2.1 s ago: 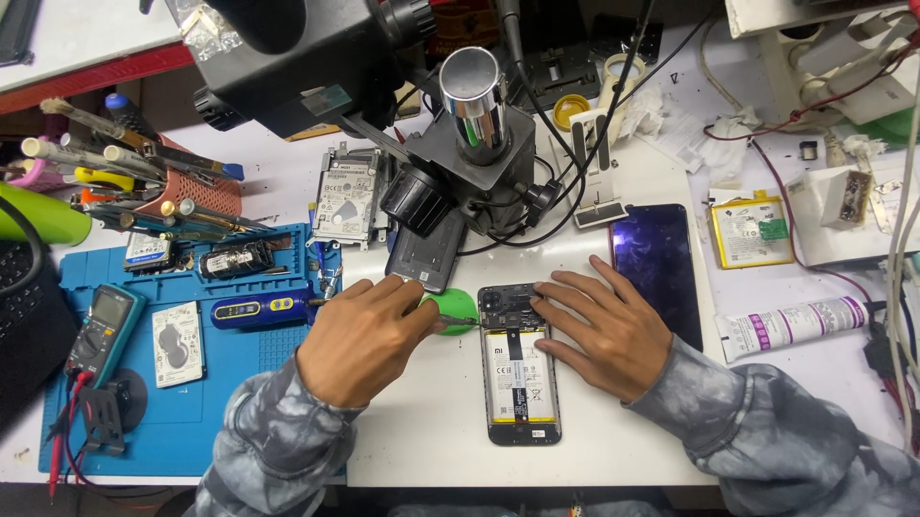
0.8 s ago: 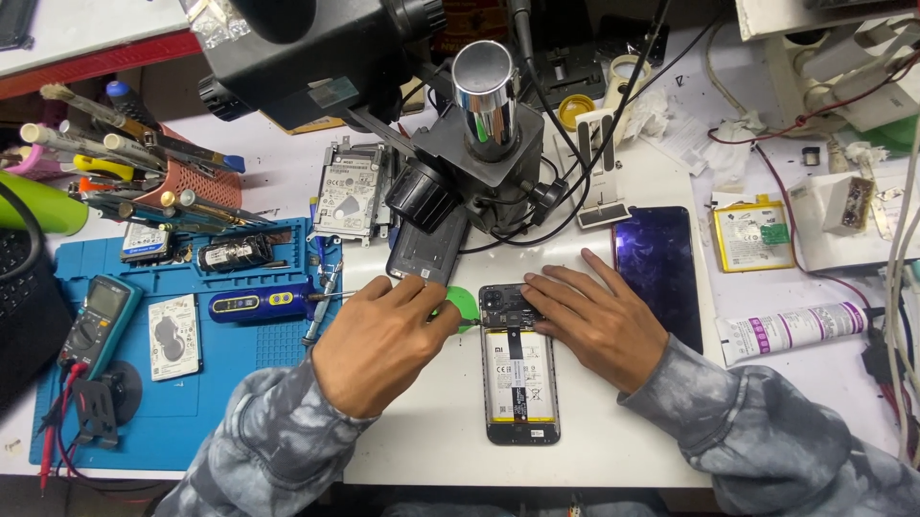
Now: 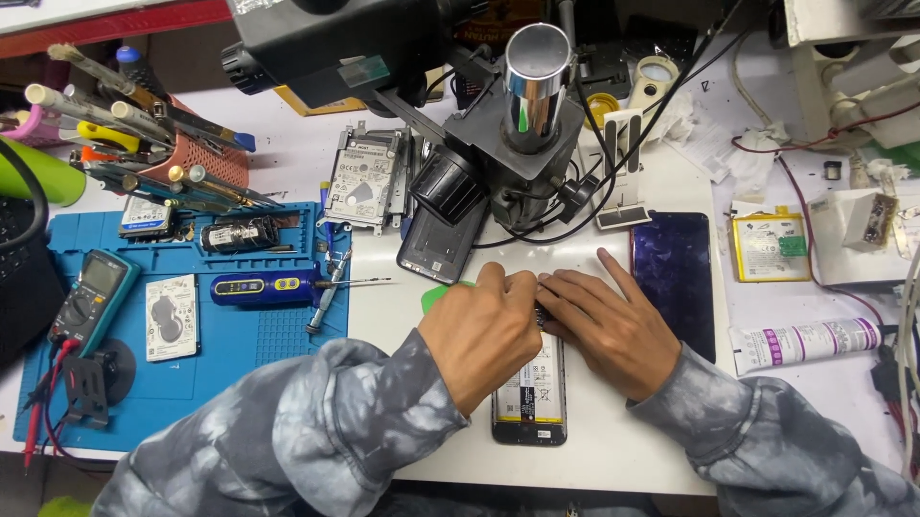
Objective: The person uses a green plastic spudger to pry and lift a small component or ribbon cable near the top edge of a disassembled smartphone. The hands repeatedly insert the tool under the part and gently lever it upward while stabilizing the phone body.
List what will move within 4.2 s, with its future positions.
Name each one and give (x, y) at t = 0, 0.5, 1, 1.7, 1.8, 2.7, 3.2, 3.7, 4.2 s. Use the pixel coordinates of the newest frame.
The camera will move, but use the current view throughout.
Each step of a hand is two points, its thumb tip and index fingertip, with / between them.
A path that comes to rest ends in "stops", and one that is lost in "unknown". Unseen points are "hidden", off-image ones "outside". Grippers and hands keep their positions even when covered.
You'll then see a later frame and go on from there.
thin metal tweezers: hidden hidden hidden hidden hidden (491, 317) (528, 324) (543, 338) (515, 283)
left hand: (505, 311)/(501, 312) (520, 313)/(510, 336) (513, 310)/(505, 321) (489, 310)/(496, 306) (487, 302)/(481, 316) (444, 308)/(451, 311) (470, 314)/(493, 315) (524, 340)/(505, 334) (504, 285)/(482, 284)
right hand: (545, 325)/(533, 291) (555, 317)/(541, 294) (546, 325)/(541, 290) (533, 387)/(527, 312) (536, 428)/(521, 314) (544, 464)/(518, 316) (557, 333)/(567, 330) (553, 342)/(574, 338) (544, 389)/(558, 320)

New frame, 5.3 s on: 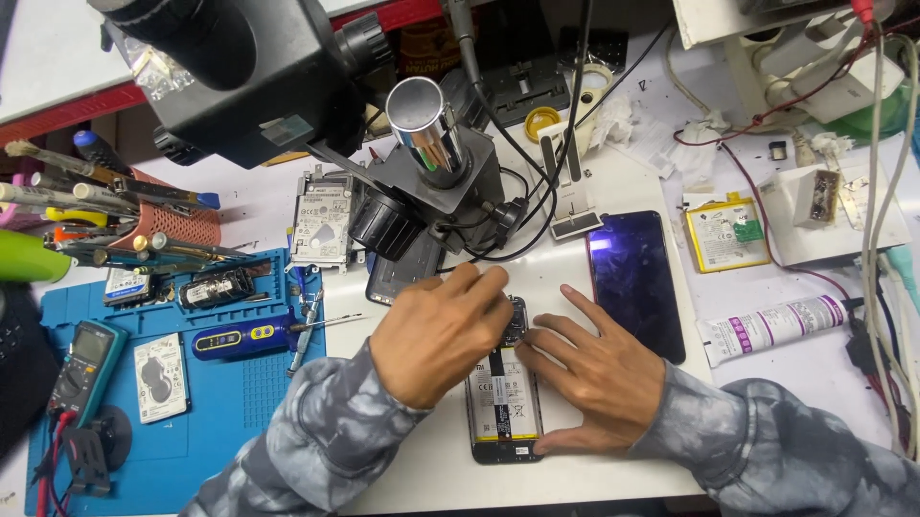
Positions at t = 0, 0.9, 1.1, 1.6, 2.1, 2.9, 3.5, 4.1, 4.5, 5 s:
thin metal tweezers: hidden hidden hidden hidden hidden hidden (503, 331) (496, 312) hidden hidden
left hand: (490, 315)/(484, 311) (534, 286)/(533, 315) (540, 285)/(536, 310) (544, 281)/(533, 303) (540, 290)/(534, 293) (460, 325)/(471, 315) (485, 333)/(484, 325) (476, 311)/(470, 311) (484, 299)/(483, 309) (500, 304)/(504, 306)
right hand: (527, 456)/(520, 347) (530, 473)/(514, 376) (531, 472)/(519, 375) (527, 478)/(515, 370) (532, 476)/(508, 375) (551, 342)/(556, 330) (539, 342)/(539, 340) (534, 348)/(538, 331) (520, 388)/(517, 358) (520, 387)/(516, 361)

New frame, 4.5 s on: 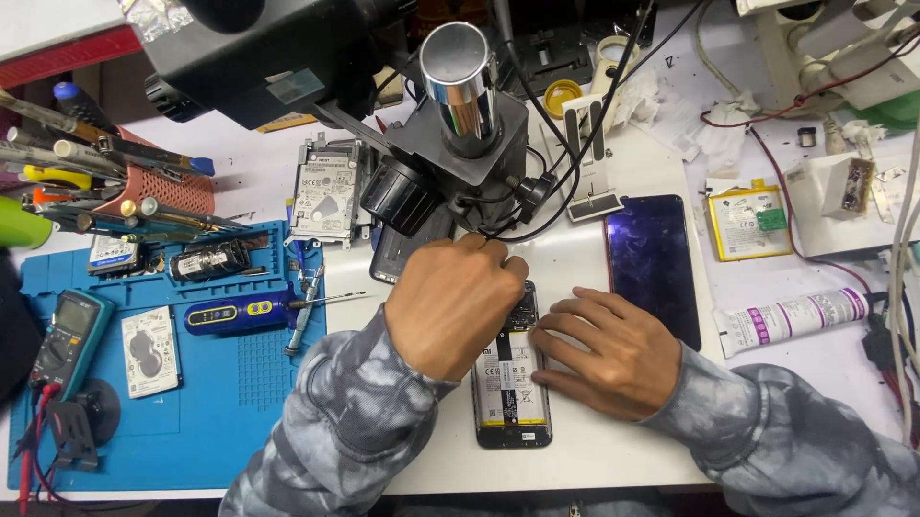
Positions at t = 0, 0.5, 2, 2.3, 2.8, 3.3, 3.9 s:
thin metal tweezers: hidden hidden hidden (534, 264) (507, 271) (510, 281) hidden
left hand: (500, 278)/(498, 289) (517, 284)/(521, 286) (536, 260)/(537, 287) (525, 273)/(527, 295) (528, 280)/(530, 297) (529, 289)/(529, 294) (516, 284)/(520, 289)
right hand: (532, 372)/(531, 341) (532, 371)/(529, 344) (524, 379)/(547, 364) (526, 380)/(547, 361) (519, 370)/(533, 349) (531, 359)/(542, 348) (536, 333)/(551, 331)

